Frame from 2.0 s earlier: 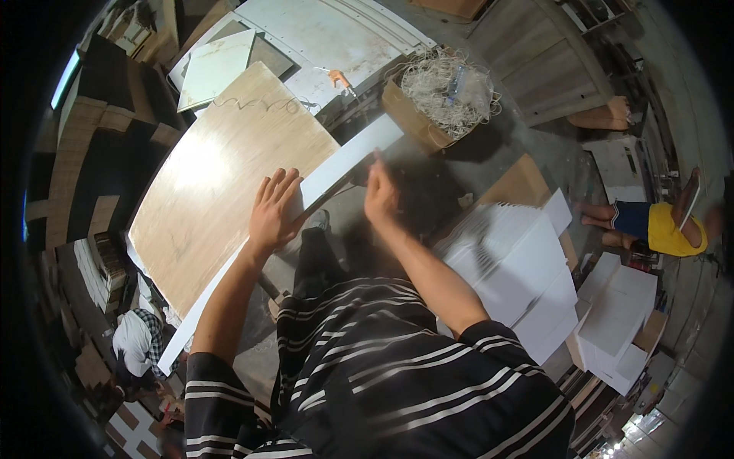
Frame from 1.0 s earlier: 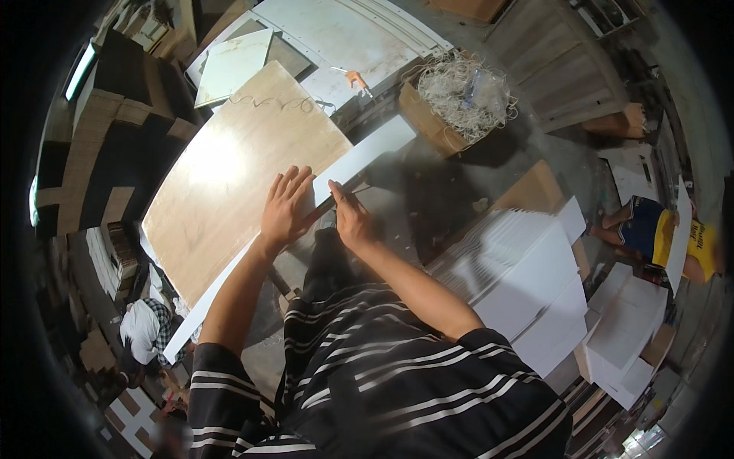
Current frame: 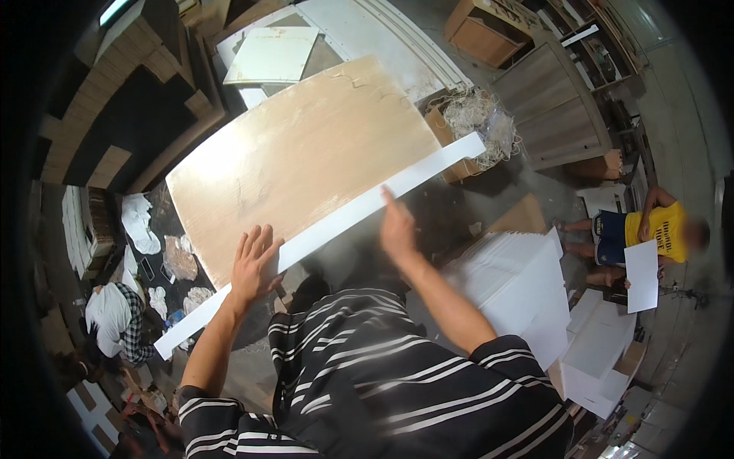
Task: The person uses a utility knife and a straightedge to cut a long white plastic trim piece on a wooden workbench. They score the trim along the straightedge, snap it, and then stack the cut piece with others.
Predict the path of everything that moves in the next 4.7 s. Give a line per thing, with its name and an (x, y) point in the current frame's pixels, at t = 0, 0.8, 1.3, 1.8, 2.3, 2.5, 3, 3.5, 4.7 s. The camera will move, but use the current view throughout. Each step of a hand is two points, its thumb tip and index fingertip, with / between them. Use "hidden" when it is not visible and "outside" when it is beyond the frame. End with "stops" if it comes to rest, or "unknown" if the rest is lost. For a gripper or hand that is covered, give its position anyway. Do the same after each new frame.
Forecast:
long white trim strip with holes: (307, 241) (307, 241) (327, 228) (318, 230) (360, 212) (379, 194) (378, 192) (362, 206) (408, 177)
left hand: (276, 278)/(280, 239) (252, 291)/(249, 259) (246, 294)/(243, 262) (246, 294)/(244, 262) (299, 264)/(300, 228) (333, 238)/(334, 203) (318, 247)/(318, 208) (243, 299)/(240, 268) (301, 257)/(301, 222)
right hand: (391, 210)/(386, 186) (296, 283)/(280, 261) (452, 173)/(462, 157) (326, 253)/(322, 233) (438, 186)/(446, 165) (391, 209)/(396, 186) (444, 171)/(448, 150) (343, 242)/(334, 217) (441, 179)/(447, 158)

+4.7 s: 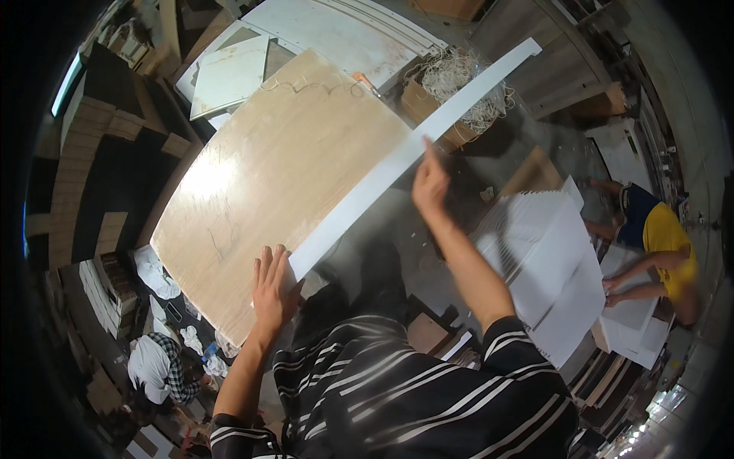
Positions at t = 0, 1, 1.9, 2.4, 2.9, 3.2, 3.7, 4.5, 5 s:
long white trim strip with holes: (388, 171) (355, 202) (355, 202) (358, 200) (365, 193) (365, 192) (364, 192) (362, 194) (373, 181)
left hand: (296, 284)/(284, 251) (271, 285)/(275, 266) (270, 284)/(279, 266) (266, 284)/(278, 266) (266, 286)/(277, 268) (266, 286)/(276, 268) (265, 282)/(277, 265) (271, 281)/(279, 266) (276, 288)/(284, 269)
right hand: (426, 163)/(427, 139) (306, 287)/(290, 268) (302, 306)/(280, 288) (300, 319)/(282, 309) (415, 174)/(419, 149) (322, 265)/(312, 246) (300, 297)/(282, 286) (294, 305)/(281, 292) (325, 309)/(312, 294)

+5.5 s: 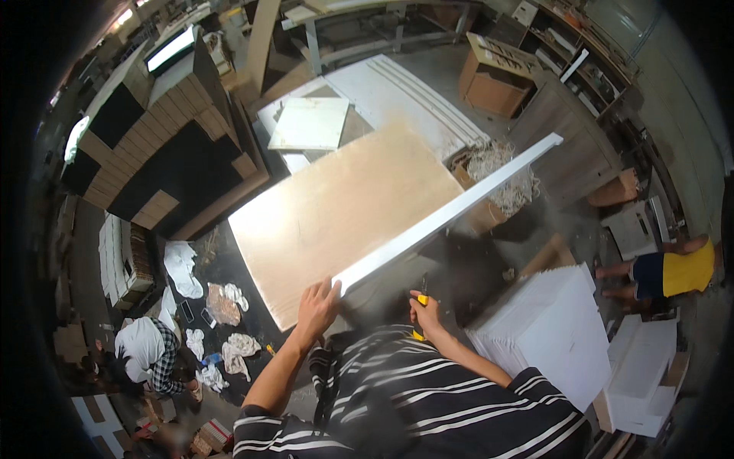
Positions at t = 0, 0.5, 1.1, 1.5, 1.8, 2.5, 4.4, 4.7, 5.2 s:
long white trim strip with holes: (443, 216) (400, 226) (374, 228) (365, 271) (360, 275) (448, 273) (388, 167) (391, 171) (392, 174)
yellow and black utility knife: (421, 310) (419, 282) (434, 275) (463, 225) (462, 257) (462, 377) (436, 338) (436, 340) (444, 346)
left hand: (334, 301)/(337, 282) (254, 324)/(247, 321) (369, 244)/(359, 228) (369, 280)/(360, 265) (353, 285)/(347, 269) (433, 311)/(443, 292) (409, 295)/(411, 302) (412, 298)/(417, 303) (421, 314)/(422, 310)
right hand: (410, 300)/(410, 293) (406, 278)/(404, 275) (422, 276)/(423, 279) (455, 238)/(463, 216) (459, 274)/(463, 250) (444, 381)/(465, 374) (436, 345)/(442, 330) (434, 350)/(442, 333) (441, 355)/(449, 341)

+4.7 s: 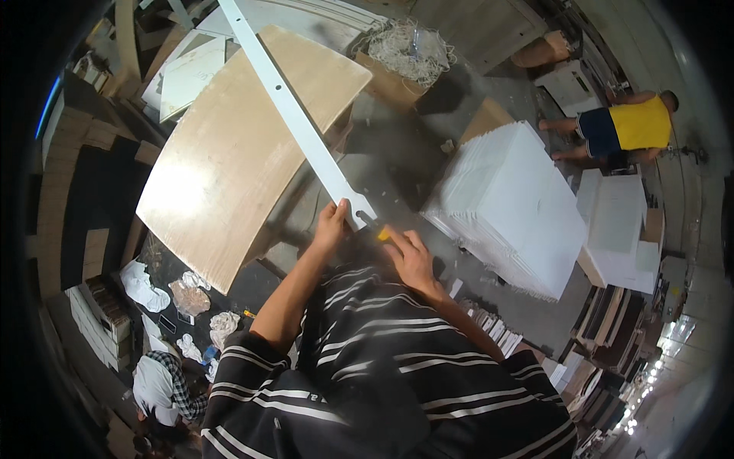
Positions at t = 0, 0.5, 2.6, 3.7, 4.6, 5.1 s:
long white trim strip with holes: (272, 78) (274, 80) (272, 80) (271, 80) (274, 114) (264, 156)
yellow and black utility knife: (385, 236) (397, 239) (341, 211) (326, 186) (279, 101) (279, 76)
left hand: (343, 199)/(351, 203) (359, 213)/(359, 209) (338, 242)/(333, 233) (333, 229)/(329, 225) (282, 290)/(281, 286) (253, 355)/(254, 358)
right hand: (387, 247)/(388, 227) (397, 250)/(400, 233) (351, 217)/(340, 203) (330, 193)/(326, 178) (279, 108)/(281, 97) (280, 84)/(282, 74)

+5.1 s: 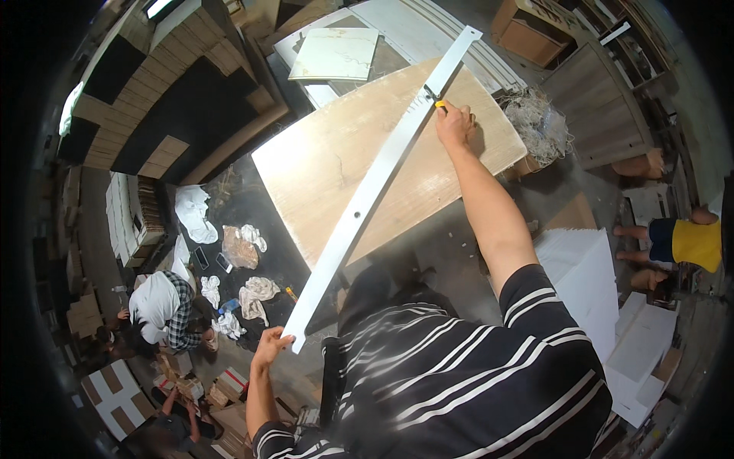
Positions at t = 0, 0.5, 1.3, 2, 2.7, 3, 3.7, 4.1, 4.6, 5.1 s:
long white trim strip with holes: (385, 164) (353, 215) (329, 251) (337, 234) (334, 238) (335, 236) (335, 239) (336, 241) (346, 224) (432, 194)
yellow and black utility knife: (440, 104) (453, 99) (463, 116) (448, 124) (448, 123) (449, 123) (461, 121) (465, 112) (542, 137) (542, 217)
left hand: (293, 337)/(291, 339) (254, 368)/(255, 370) (213, 266)/(210, 262) (420, 138)/(431, 121) (439, 126)/(442, 106) (440, 126)/(446, 106) (437, 125)/(447, 110) (437, 126)/(449, 111) (445, 155)/(459, 134) (501, 171)/(516, 154)
right hand: (439, 112)/(443, 103) (451, 104)/(456, 97) (457, 123)/(465, 115) (447, 130)/(453, 120) (444, 130)/(452, 119) (446, 130)/(455, 120) (459, 130)/(464, 117) (465, 118)/(470, 108) (539, 138)/(545, 135) (544, 204)/(549, 206)

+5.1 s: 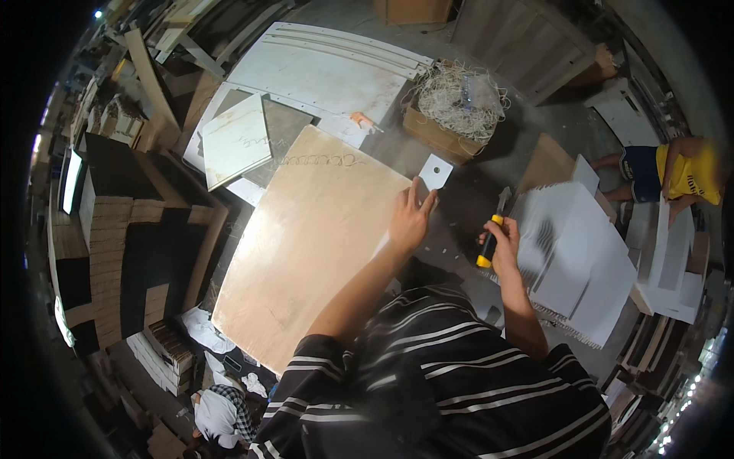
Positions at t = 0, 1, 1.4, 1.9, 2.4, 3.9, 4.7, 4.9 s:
long white trim strip with holes: (380, 247) (355, 281) (355, 282) (356, 281) (357, 280) (361, 274) (373, 259) (374, 258)
yellow and black utility knife: (492, 235) (456, 190) (456, 193) (455, 197) (454, 201) (457, 201) (459, 241) (459, 250)
left hand: (426, 213)/(434, 188) (387, 263)/(381, 238) (388, 263)/(382, 238) (388, 263)/(382, 238) (388, 263)/(382, 237) (395, 258)/(388, 231) (402, 248)/(398, 217) (403, 248)/(397, 217)
right hand: (488, 221)/(496, 219) (454, 185)/(452, 171) (456, 187)/(448, 170) (451, 200)/(438, 180) (451, 202)/(448, 184) (457, 201)/(457, 183) (447, 198)/(441, 179) (427, 235)/(412, 220)

